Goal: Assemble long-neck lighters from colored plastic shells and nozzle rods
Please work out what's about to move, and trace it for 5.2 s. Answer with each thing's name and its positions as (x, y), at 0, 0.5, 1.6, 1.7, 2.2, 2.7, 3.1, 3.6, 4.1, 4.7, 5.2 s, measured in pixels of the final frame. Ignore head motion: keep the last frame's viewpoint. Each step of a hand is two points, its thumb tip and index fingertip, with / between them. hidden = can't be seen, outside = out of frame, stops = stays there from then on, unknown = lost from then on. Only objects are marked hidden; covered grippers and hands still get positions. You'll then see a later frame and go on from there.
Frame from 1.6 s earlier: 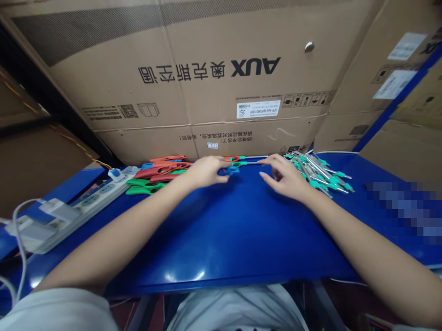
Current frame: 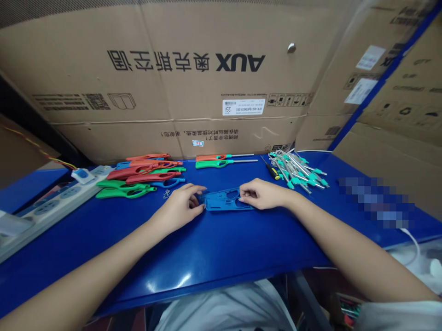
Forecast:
blue lighter shell half (base): (228, 206) (232, 216) (224, 206) (224, 206) (221, 205) (212, 211) stops
blue lighter shell half (cover): (223, 195) (210, 195) stops
metal nozzle rod with teal tip and wires: hidden hidden (292, 156) (293, 155) (283, 150) (265, 174) (251, 188) (245, 200) (250, 202) stops
left hand: (204, 204)/(208, 192) (224, 228)/(224, 211) (213, 211)/(215, 206) (213, 211)/(214, 206) (209, 212)/(210, 207) (197, 217)/(200, 212) (219, 208)/(216, 179) (212, 195)/(213, 193) (210, 202)/(213, 203) (210, 208)/(213, 209) (211, 208)/(211, 211)
right hand: (241, 202)/(249, 204) (267, 167)/(259, 161) (288, 157)/(288, 158) (289, 155)/(288, 155) (276, 150)/(281, 153) (257, 178)/(264, 177) (245, 194)/(251, 190) (242, 201)/(247, 209) (246, 206)/(248, 205) (246, 209)/(249, 208) (250, 206)/(251, 208)

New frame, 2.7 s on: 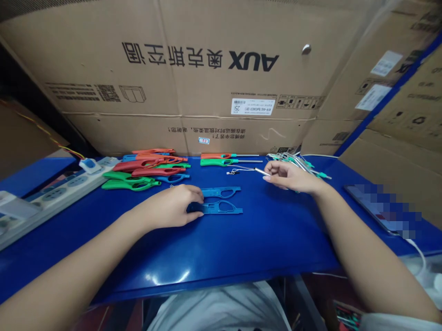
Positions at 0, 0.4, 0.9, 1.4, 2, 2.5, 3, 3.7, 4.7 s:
metal nozzle rod with teal tip and wires: (271, 176) (256, 188) (250, 200) (253, 203) (253, 204) (254, 205) (253, 203) (249, 202) (247, 203)
left hand: (200, 214)/(203, 209) (222, 206)/(221, 177) (216, 193)/(217, 191) (214, 200)/(216, 201) (213, 205)/(216, 207) (214, 206)/(214, 209) (214, 207)/(214, 210) (214, 206)/(214, 209) (212, 203)/(211, 207)
right hand: (263, 178)/(269, 178) (250, 194)/(255, 190) (246, 201)/(250, 209) (250, 206)/(251, 205) (250, 209)/(252, 208) (253, 206)/(254, 209) (237, 207)/(243, 204) (233, 208)/(233, 207) (232, 209)/(234, 207)

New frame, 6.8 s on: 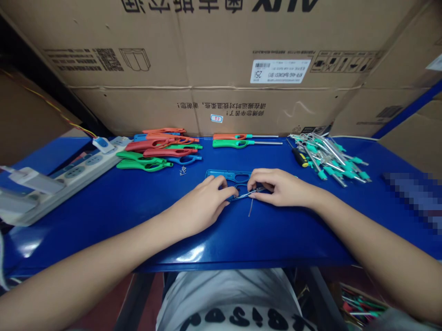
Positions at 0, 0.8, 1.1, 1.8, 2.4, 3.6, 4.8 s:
left hand: (227, 201)/(238, 197) (228, 200)/(237, 199) (228, 200)/(237, 199) (228, 200)/(236, 199) (228, 200)/(237, 199) (231, 208)/(239, 207) (227, 204)/(241, 199)
right hand: (252, 196)/(249, 193) (255, 198)/(252, 196) (255, 197)/(254, 195) (256, 199)/(251, 197) (251, 202)/(245, 197) (254, 207)/(249, 200) (249, 193)/(249, 193)

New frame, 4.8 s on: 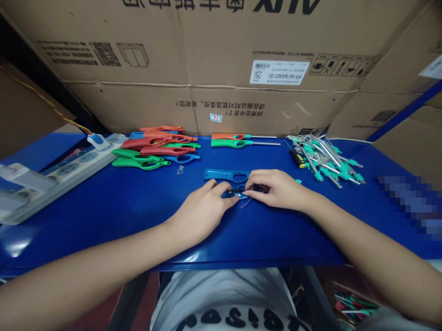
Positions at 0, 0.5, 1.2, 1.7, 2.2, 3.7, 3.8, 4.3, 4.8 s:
metal nozzle rod with teal tip and wires: (270, 188) (273, 189) (277, 188) (281, 196) (281, 195) (276, 193) (274, 194) (271, 191) (269, 190)
small teal plastic trigger: hidden hidden hidden (313, 144) (282, 150) (257, 175) (250, 186) (244, 194) (240, 194)
left hand: (225, 204)/(239, 199) (228, 204)/(242, 198) (231, 201)/(237, 201) (226, 200)/(238, 194) (231, 201)/(240, 189) (232, 205)/(237, 193) stops
right hand: (247, 193)/(247, 193) (244, 190)/(244, 192) (315, 150)/(312, 145) (306, 151)/(310, 147) (280, 155)/(285, 153) (262, 179)/(264, 180) (258, 189)/(257, 190) (252, 196)/(249, 198) (249, 196)/(246, 199)

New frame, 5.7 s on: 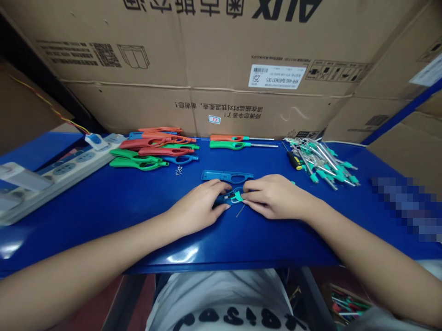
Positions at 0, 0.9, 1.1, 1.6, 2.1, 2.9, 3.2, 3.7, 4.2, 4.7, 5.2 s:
blue lighter shell half (base): (225, 198) (228, 196) (228, 196) (228, 197) (225, 193) (224, 193) (223, 194) (230, 192) (234, 193) stops
metal nozzle rod with teal tip and wires: (267, 190) (267, 195) (267, 195) (266, 194) (262, 188) (264, 185) (265, 186) (274, 186) (275, 188) (278, 190) (278, 190)
small teal plastic trigger: (237, 196) (237, 197) (237, 197) (235, 197) (230, 193) (231, 194) (230, 193) (240, 191) (245, 190) stops
small clear fuel tank: hidden hidden hidden hidden hidden hidden (323, 154) (323, 156) (252, 176) (237, 184) (231, 184)
left hand: (227, 205)/(233, 192) (230, 199)/(235, 197) (228, 198)/(236, 197) (235, 202)/(235, 196) (231, 188)/(225, 198) (228, 195)/(232, 185) (218, 201)/(229, 186) (226, 201)/(237, 191) (231, 203)/(240, 180) (239, 194)/(241, 182) (238, 194)/(233, 190)
right hand: (248, 201)/(247, 204) (246, 203)/(243, 196) (246, 202)/(243, 196) (243, 202)/(239, 193) (244, 199)/(239, 194) (281, 156)/(274, 152) (319, 161)/(311, 159) (315, 164)/(315, 161) (250, 177)/(252, 171) (242, 190)/(237, 179) (246, 189)/(244, 190)

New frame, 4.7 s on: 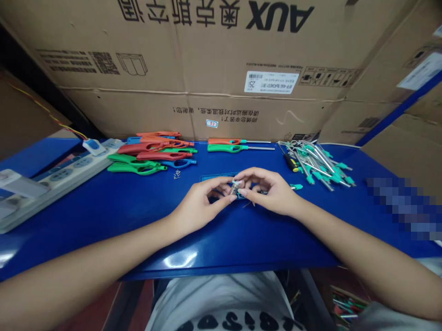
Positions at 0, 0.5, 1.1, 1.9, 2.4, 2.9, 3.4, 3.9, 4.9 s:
small clear fuel tank: (235, 187) (229, 187) (227, 187) (225, 189) (227, 190) (228, 191) stops
left hand: (237, 197)/(239, 184) (236, 197)/(231, 193) (235, 193)/(228, 188) (233, 192)/(232, 190) (233, 193)/(234, 192) stops
right hand: (239, 192)/(235, 182) (243, 192)/(242, 193) (244, 196)/(247, 196) (242, 191)/(238, 191) (242, 187)/(244, 191) (241, 188)/(243, 192) (240, 188)/(242, 192) (239, 191)/(244, 195) (235, 190)/(242, 191)

